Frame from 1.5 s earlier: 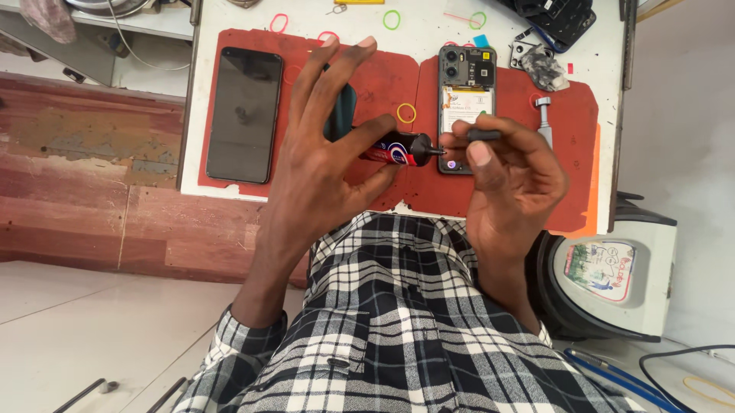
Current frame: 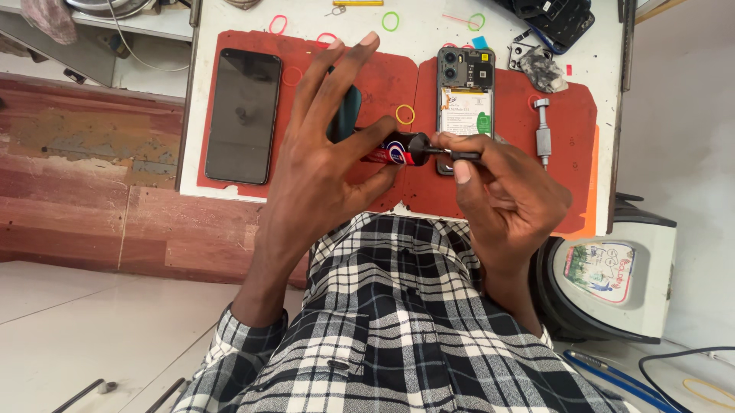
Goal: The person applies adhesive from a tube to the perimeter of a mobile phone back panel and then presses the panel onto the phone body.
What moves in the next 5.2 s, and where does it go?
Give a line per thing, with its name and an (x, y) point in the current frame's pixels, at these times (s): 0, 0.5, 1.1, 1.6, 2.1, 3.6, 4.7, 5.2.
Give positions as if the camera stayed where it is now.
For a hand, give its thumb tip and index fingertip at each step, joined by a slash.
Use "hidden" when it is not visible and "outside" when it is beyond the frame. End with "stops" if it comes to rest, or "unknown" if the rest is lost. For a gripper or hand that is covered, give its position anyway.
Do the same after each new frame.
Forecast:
black and red adhesive tube: (394, 149) (399, 146) (371, 111) (347, 112) (325, 114) stops
small black tube cap: (464, 155) (455, 148) (399, 12) (353, 27) (312, 41) stops
teal phone back panel: (345, 112) (336, 111) (257, 137) (365, 120) (481, 91) (602, 73) (447, 79) (446, 82)
phone body with battery: (465, 111) (465, 111) (465, 111) (465, 111) (465, 111) (435, 92) (444, 77) (443, 81)
left hand: (391, 170)/(389, 132) (405, 164)/(394, 126) (325, 140)/(305, 92) (363, 71)/(370, 28) (428, 58)/outside (419, 74)/(403, 30) (406, 72)/(412, 36) (429, 76)/(418, 32)
right hand: (457, 155)/(457, 135) (428, 158)/(438, 107) (369, 148)/(364, 123) (470, 81)/(412, 92) (576, 89)/(478, 80) (604, 123)/(586, 70) (419, 131)/(471, 67) (422, 135)/(462, 71)

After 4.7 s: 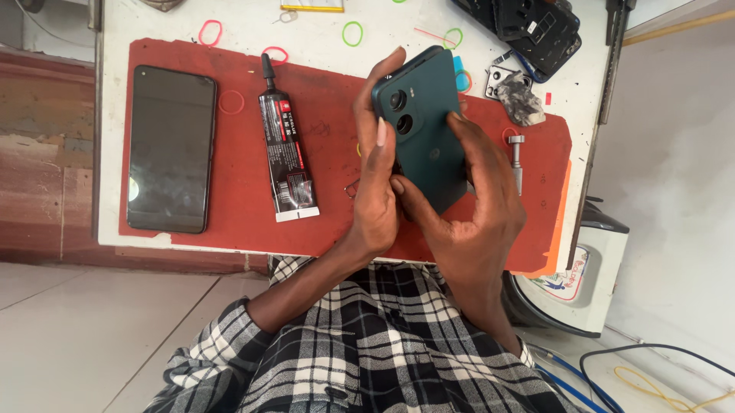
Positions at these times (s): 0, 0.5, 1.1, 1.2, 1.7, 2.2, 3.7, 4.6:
teal phone back panel: (427, 132) (426, 134) (423, 143) (422, 143) (413, 149) (425, 164) (465, 172) (470, 176)
phone body with battery: (424, 134) (424, 136) (421, 144) (419, 144) (413, 148) (425, 164) (465, 172) (470, 176)
left hand: (380, 129)/(388, 74) (407, 134)/(395, 70) (415, 136)/(406, 84) (418, 134)/(407, 85) (417, 132)/(404, 94) (395, 99)/(403, 123) (437, 144)/(461, 112) (450, 139)/(459, 145)
right hand: (395, 181)/(455, 122) (398, 183)/(445, 124) (396, 193)/(441, 129) (395, 193)/(440, 129) (422, 180)/(460, 120) (439, 174)/(445, 137) (499, 130)/(504, 115) (489, 130)/(491, 129)

